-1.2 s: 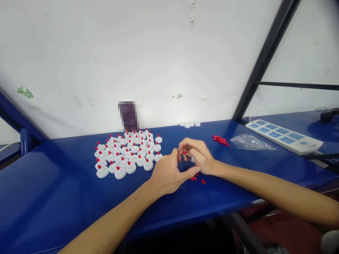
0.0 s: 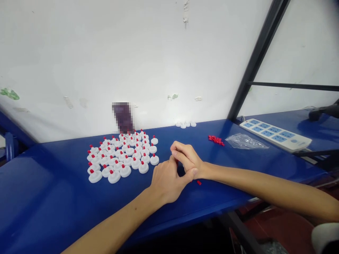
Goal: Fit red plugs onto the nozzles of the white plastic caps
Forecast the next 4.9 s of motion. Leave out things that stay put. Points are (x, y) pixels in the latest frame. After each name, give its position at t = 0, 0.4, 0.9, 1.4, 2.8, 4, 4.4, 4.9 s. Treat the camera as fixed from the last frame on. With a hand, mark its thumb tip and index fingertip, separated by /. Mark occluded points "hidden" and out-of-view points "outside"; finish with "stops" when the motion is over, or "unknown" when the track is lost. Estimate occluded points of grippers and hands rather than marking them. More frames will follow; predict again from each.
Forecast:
white plastic nozzle cap: hidden hidden (174, 146) (157, 141) stops
white plastic nozzle cap: (178, 124) (178, 124) (178, 124) (178, 124) (169, 151) (173, 161) stops
small red plug: hidden hidden (174, 140) hidden (156, 138) stops
small red plug: hidden (187, 180) hidden hidden (181, 171) hidden hidden hidden
left hand: (193, 167)/(180, 167) (191, 164)/(178, 162) (185, 171)/(177, 176) (185, 172)/(179, 177) (184, 172)/(185, 174) (170, 153)/(174, 154) (169, 154)/(169, 158) (162, 150)/(165, 156)
right hand: (173, 152)/(178, 158) (177, 148)/(178, 151) (174, 145)/(169, 141) (157, 136)/(154, 133) (172, 143)/(172, 144) (172, 149)/(176, 156) (170, 156)/(173, 160) (172, 150)/(179, 155)

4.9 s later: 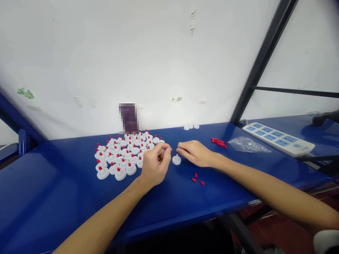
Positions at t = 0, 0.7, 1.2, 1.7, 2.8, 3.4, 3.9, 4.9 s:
white plastic nozzle cap: (176, 160) (177, 160) (176, 160) (175, 162) (176, 166) (177, 158) (166, 149) (165, 148)
white plastic nozzle cap: (186, 128) (186, 128) (186, 128) (186, 128) (186, 128) (186, 128) (186, 128) (179, 147)
small red plug: hidden hidden (184, 153) (181, 159) (184, 165) (173, 152) (166, 144) hidden
left hand: (169, 149)/(172, 155) (181, 167)/(187, 158) (178, 151)/(177, 170) (179, 151)/(167, 169) (186, 165)/(172, 174) (183, 162)/(170, 171) (191, 183)/(191, 180) (182, 161)/(176, 144)
right hand: (177, 150)/(184, 156) (178, 154)/(181, 158) (181, 156)/(180, 160) (181, 161)/(179, 159) (184, 167)/(192, 171) (182, 153)/(189, 161) (167, 149)/(173, 151) (179, 143)/(181, 145)

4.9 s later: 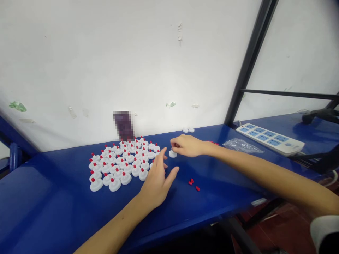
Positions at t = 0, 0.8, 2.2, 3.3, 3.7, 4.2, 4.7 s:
white plastic nozzle cap: (173, 153) (177, 174) (177, 176) (169, 170) (172, 182) stops
small red plug: (192, 180) (192, 180) hidden (178, 168) hidden hidden hidden
left hand: (175, 168)/(169, 151) (182, 177)/(175, 181) (183, 177)/(177, 181) (177, 167)/(166, 181) (183, 185)/(175, 188) (179, 182)/(173, 185) (175, 179)/(168, 181)
right hand: (173, 149)/(175, 151) (196, 183)/(189, 180) (180, 167)/(187, 172) (180, 171)/(177, 170) (182, 176)/(185, 180) (178, 179)/(187, 183) (175, 178)/(185, 180)

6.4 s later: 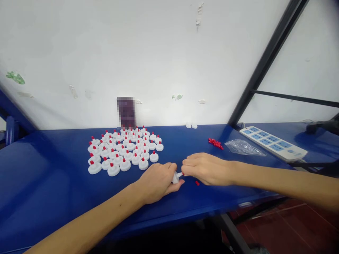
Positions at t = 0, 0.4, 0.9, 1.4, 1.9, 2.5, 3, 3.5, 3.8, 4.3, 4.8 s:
white plastic nozzle cap: (176, 177) (176, 178) (179, 178) (170, 154) (164, 152) stops
white plastic nozzle cap: (189, 126) (189, 126) (189, 126) (189, 126) hidden hidden (185, 129) (177, 139) (175, 140) (178, 149) (178, 160)
small red plug: (183, 174) (183, 175) (185, 173) (173, 158) (164, 148) stops
small red plug: (194, 175) (194, 175) (194, 175) (194, 175) hidden hidden (177, 170) (175, 165) hidden hidden hidden
left hand: (183, 181)/(173, 177) (178, 180)/(171, 175) (179, 179)/(171, 175) (175, 178)/(164, 178) (173, 179)/(166, 183) (177, 176)/(170, 179) (176, 173)/(174, 175) (176, 169)/(174, 171) (176, 173)/(168, 180) (179, 172)/(170, 180) (179, 170)/(171, 180)
right hand: (189, 171)/(192, 179) (185, 176)/(192, 184) (182, 175)/(192, 182) (172, 148)/(180, 150) (184, 125)/(186, 122) (180, 130)/(181, 130) (185, 131)/(184, 128) (181, 141)/(180, 137) (181, 145)/(174, 137) (175, 153)/(173, 151) (179, 165)/(176, 162)

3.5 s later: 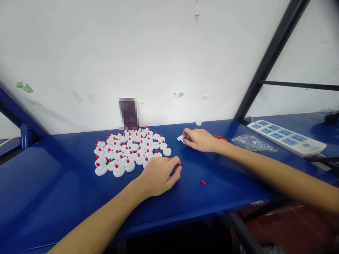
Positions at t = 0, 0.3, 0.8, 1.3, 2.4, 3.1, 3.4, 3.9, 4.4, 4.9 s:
white plastic nozzle cap: (181, 138) (179, 139) (182, 148) (183, 159) (182, 174) (182, 175) (182, 172) (180, 172) (180, 162) (180, 158)
small red plug: (179, 165) hidden hidden hidden hidden (181, 168) (181, 168) (181, 168) (184, 161) (187, 156)
left hand: (181, 169)/(178, 171) (181, 173)/(172, 180) (183, 172)/(174, 181) (184, 170)/(176, 181) (182, 158)/(180, 167) (182, 175)/(180, 171) (183, 174)/(178, 174) (185, 177)/(179, 172) (182, 166)/(182, 164) (178, 161)/(186, 155)
right hand: (185, 140)/(184, 136) (185, 144)/(178, 135) (179, 153)/(177, 151) (184, 165)/(180, 161) (185, 161)/(181, 161) (184, 171)/(182, 171) (183, 169)/(183, 170) (183, 170)/(183, 172) (179, 162)/(188, 164) (181, 159)/(186, 162)

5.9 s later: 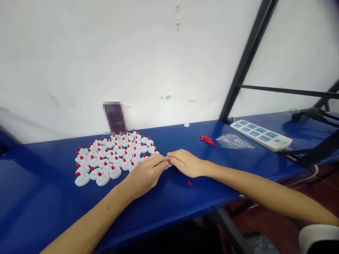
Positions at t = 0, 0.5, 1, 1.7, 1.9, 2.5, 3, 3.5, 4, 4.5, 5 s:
white plastic nozzle cap: (155, 154) (155, 154) (155, 154) (151, 154) (150, 155) (148, 155) stops
white plastic nozzle cap: (169, 162) (168, 160) (167, 162) (166, 167) (168, 176) (164, 181) (158, 175) (153, 169) (149, 165) (149, 165) hidden
white plastic nozzle cap: (186, 125) (186, 125) (186, 125) (186, 125) (186, 125) (186, 125) (186, 125) (184, 126) (182, 128) (172, 144) (180, 156)
small red plug: hidden hidden hidden (171, 174) (171, 177) hidden hidden hidden (151, 160) (151, 160) hidden
left hand: (166, 167)/(172, 167) (166, 165)/(172, 169) (165, 166)/(169, 171) (166, 167)/(171, 160) (167, 170)/(173, 174) (167, 181)/(174, 180) (167, 183)/(171, 185) (159, 166)/(160, 160) (183, 197)/(190, 186) (174, 178)/(175, 179) (170, 168)/(170, 169)
right hand: (168, 158)/(173, 167) (168, 158)/(173, 168) (168, 159)/(173, 168) (167, 152)/(171, 160) (167, 153)/(166, 154) (148, 158)/(145, 155) (152, 158)/(146, 158) (179, 126)/(178, 122) (180, 130)/(180, 128) (172, 143)/(168, 143) (182, 155)/(178, 160)

